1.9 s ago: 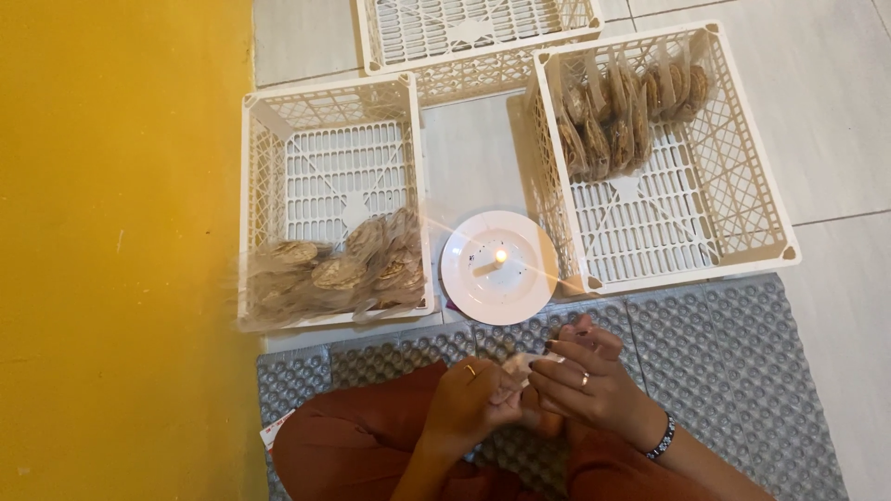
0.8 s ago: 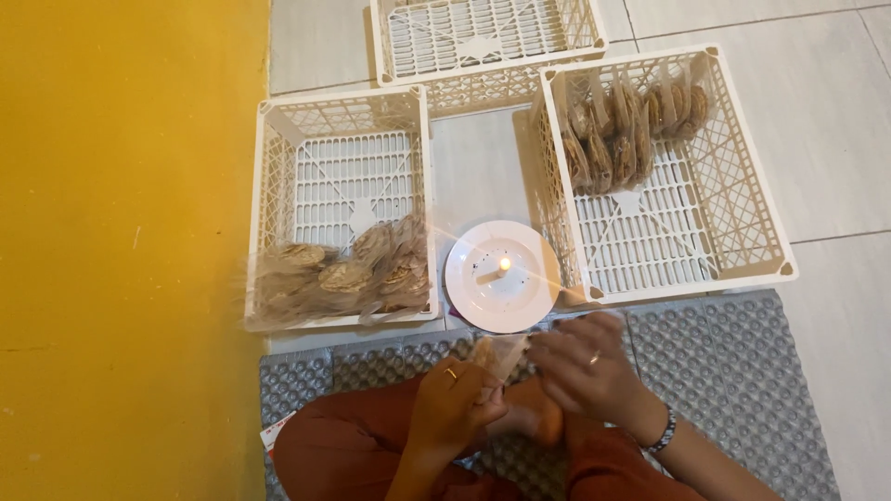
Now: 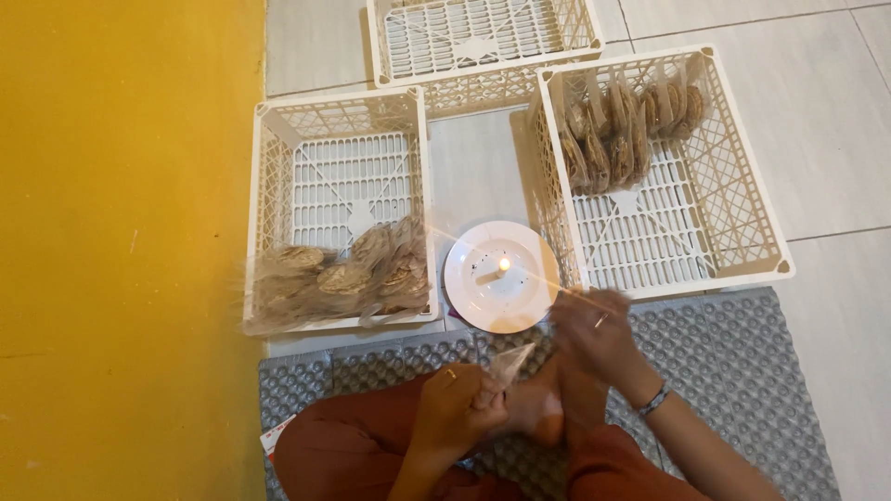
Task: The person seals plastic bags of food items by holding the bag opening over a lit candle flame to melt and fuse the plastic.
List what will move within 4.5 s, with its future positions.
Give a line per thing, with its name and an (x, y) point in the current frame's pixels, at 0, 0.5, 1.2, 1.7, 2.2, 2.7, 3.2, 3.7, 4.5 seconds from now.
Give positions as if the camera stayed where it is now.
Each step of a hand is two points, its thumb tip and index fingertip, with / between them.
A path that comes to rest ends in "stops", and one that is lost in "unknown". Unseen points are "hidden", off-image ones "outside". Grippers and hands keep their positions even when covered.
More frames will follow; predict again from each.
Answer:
clear plastic bag of round crackers: (504, 367) (469, 346) (503, 360) (512, 367) (508, 367) (504, 360) (501, 365) (496, 364) (507, 368)
left hand: (497, 401)/(493, 391) (485, 377)/(482, 362) (497, 383)/(495, 336) (504, 380)/(503, 375) (505, 385)/(500, 381) (496, 392)/(491, 390) (482, 388)/(481, 382) (493, 382)/(490, 368) (488, 378)/(488, 370)
right hand: (558, 324)/(552, 317) (536, 360)/(524, 341) (524, 392)/(532, 386) (533, 386)/(535, 376) (527, 377)/(522, 365) (546, 366)/(546, 356) (561, 362)/(555, 347) (519, 372)/(517, 362) (528, 378)/(523, 365)

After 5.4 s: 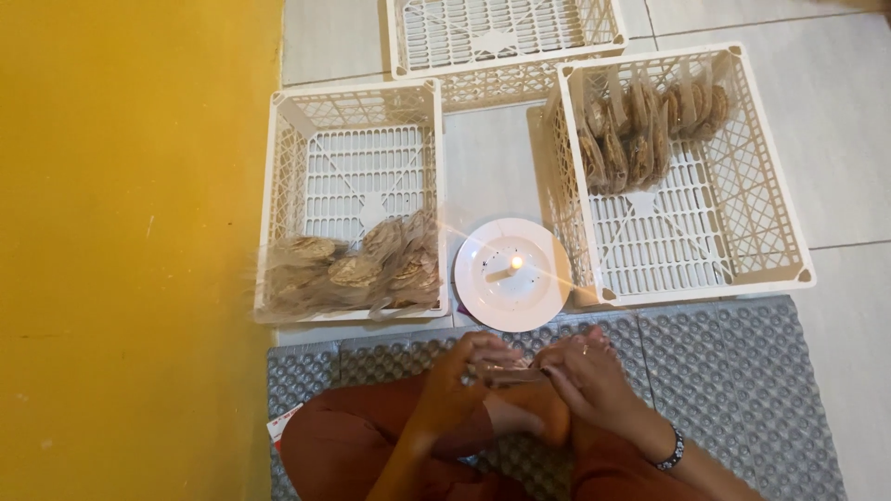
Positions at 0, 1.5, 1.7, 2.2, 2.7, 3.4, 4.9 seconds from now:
clear plastic bag of round crackers: (510, 370) (511, 353) (514, 347) stops
left hand: (491, 377)/(501, 346) (480, 358)/(492, 346) (481, 359)/(493, 347) (481, 361)/(492, 348) (474, 356)/(481, 349) (484, 370)/(486, 353) (477, 357)/(477, 349)
right hand: (550, 369)/(540, 364) (543, 351)/(536, 351) (546, 350)/(539, 349) (550, 351)/(539, 347) (544, 356)/(535, 359) (543, 357)/(541, 329) (545, 351)/(543, 344)

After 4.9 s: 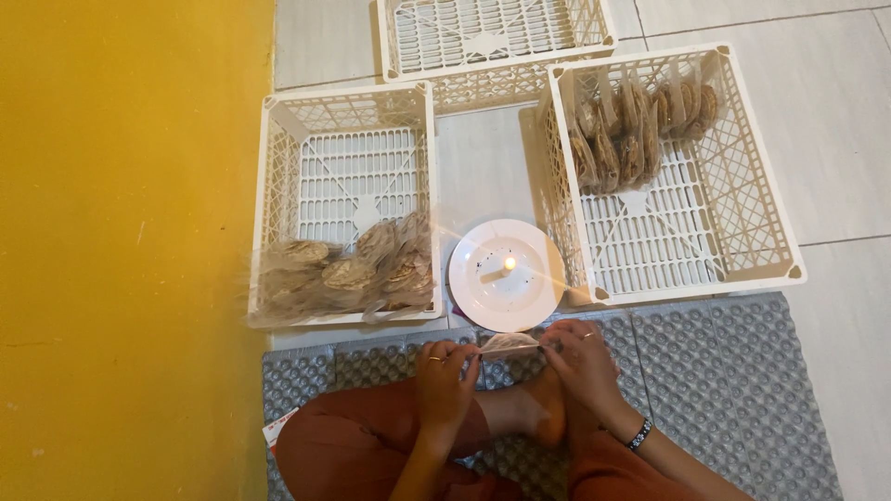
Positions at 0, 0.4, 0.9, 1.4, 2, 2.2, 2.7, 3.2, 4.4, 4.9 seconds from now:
clear plastic bag of round crackers: (510, 345) (511, 344) (527, 351) (527, 341) (528, 349) (527, 349) (525, 347) stops
left hand: (477, 358)/(477, 350) (476, 357)/(476, 349) (515, 355)/(520, 346) (512, 349)/(509, 344) (521, 357)/(518, 340) (519, 360)/(517, 347) (514, 359)/(511, 344) (514, 358)/(511, 342) (513, 359)/(514, 347) (514, 359)/(515, 350)
right hand: (545, 352)/(543, 345) (548, 348)/(546, 343) (551, 348)/(547, 342) (543, 352)/(551, 323) (549, 347)/(545, 340) (550, 345)/(547, 340) (537, 347)/(543, 327) (538, 350)/(535, 342) (531, 359)/(518, 353) (531, 360)/(520, 354)

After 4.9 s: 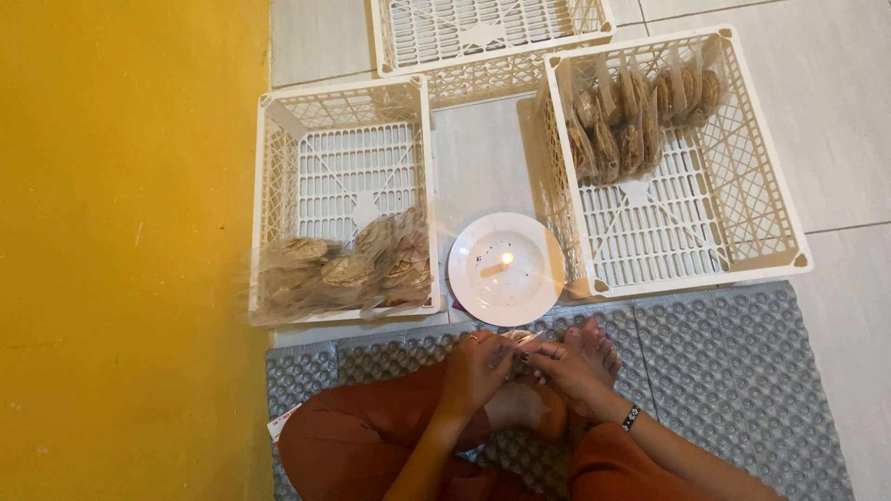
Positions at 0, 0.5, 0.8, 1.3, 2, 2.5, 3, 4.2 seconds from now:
clear plastic bag of round crackers: (519, 342) (521, 342) (521, 342) (521, 343) (518, 341) (520, 350) (514, 360) (512, 372)
left hand: (510, 358)/(511, 349) (512, 358)/(511, 349) (514, 359)/(513, 350) (511, 358)/(511, 352) (513, 359)/(512, 355) (515, 367)/(516, 360) (514, 374)/(513, 369) (502, 387)/(503, 384)
right hand: (529, 358)/(518, 352) (530, 359)/(518, 351) (530, 357)/(518, 352) (525, 361)/(517, 358) (531, 354)/(530, 342) (534, 365)/(529, 354) (537, 368)/(531, 358) (545, 364)/(539, 355)

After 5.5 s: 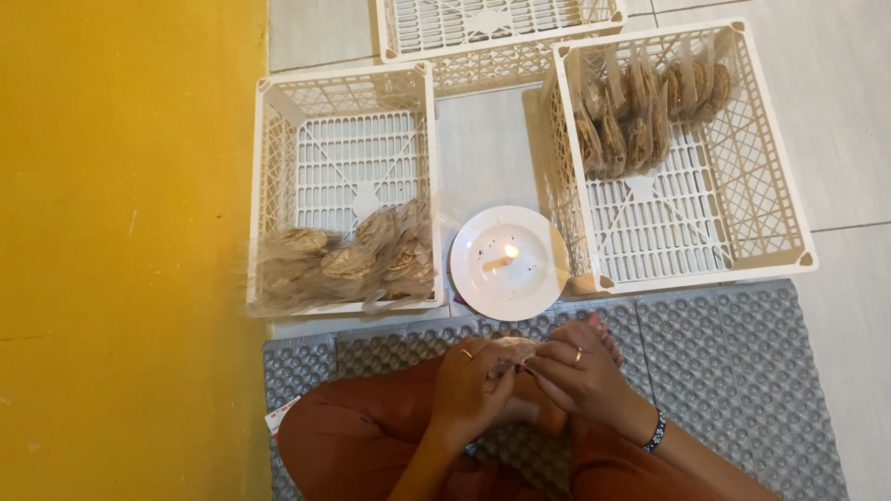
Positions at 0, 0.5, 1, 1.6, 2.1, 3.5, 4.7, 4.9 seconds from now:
clear plastic bag of round crackers: (514, 349) (524, 354) (522, 359) (520, 359) (533, 347) (529, 366) (545, 340) (541, 335)
left hand: (508, 375)/(512, 358) (506, 365)/(509, 358) (488, 359)/(489, 355) (480, 354)/(486, 351) (478, 368)/(472, 339) (518, 379)/(512, 369) (529, 332)/(531, 323) (529, 316)/(528, 305)
right hand: (531, 367)/(527, 361) (540, 370)/(540, 368) (542, 371)/(543, 368) (545, 372)/(546, 370) (557, 367)/(558, 362) (557, 361)/(551, 353) (558, 309)/(554, 313) (545, 301)/(541, 303)

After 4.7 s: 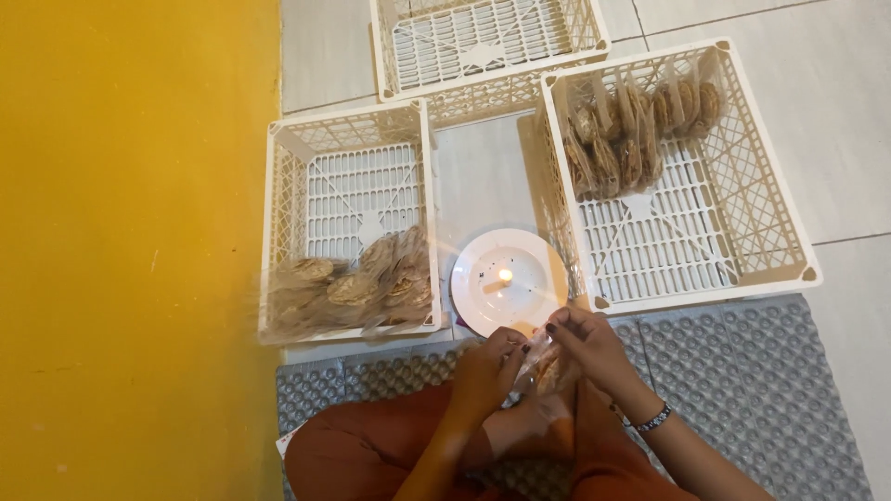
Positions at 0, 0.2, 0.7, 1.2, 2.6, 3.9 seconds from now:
clear plastic bag of round crackers: (539, 362) (535, 357) (536, 341) (535, 328) (534, 319) (524, 323)
left hand: (520, 354)/(523, 345) (521, 338)/(521, 327) (519, 306)/(521, 308) (515, 296)/(517, 300) (510, 287)/(515, 292) (501, 293)/(507, 299)
right hand: (552, 330)/(548, 334) (540, 322)/(536, 325) (536, 298)/(533, 306) (531, 286)/(533, 295) (532, 277)/(531, 285) (522, 287)/(525, 293)

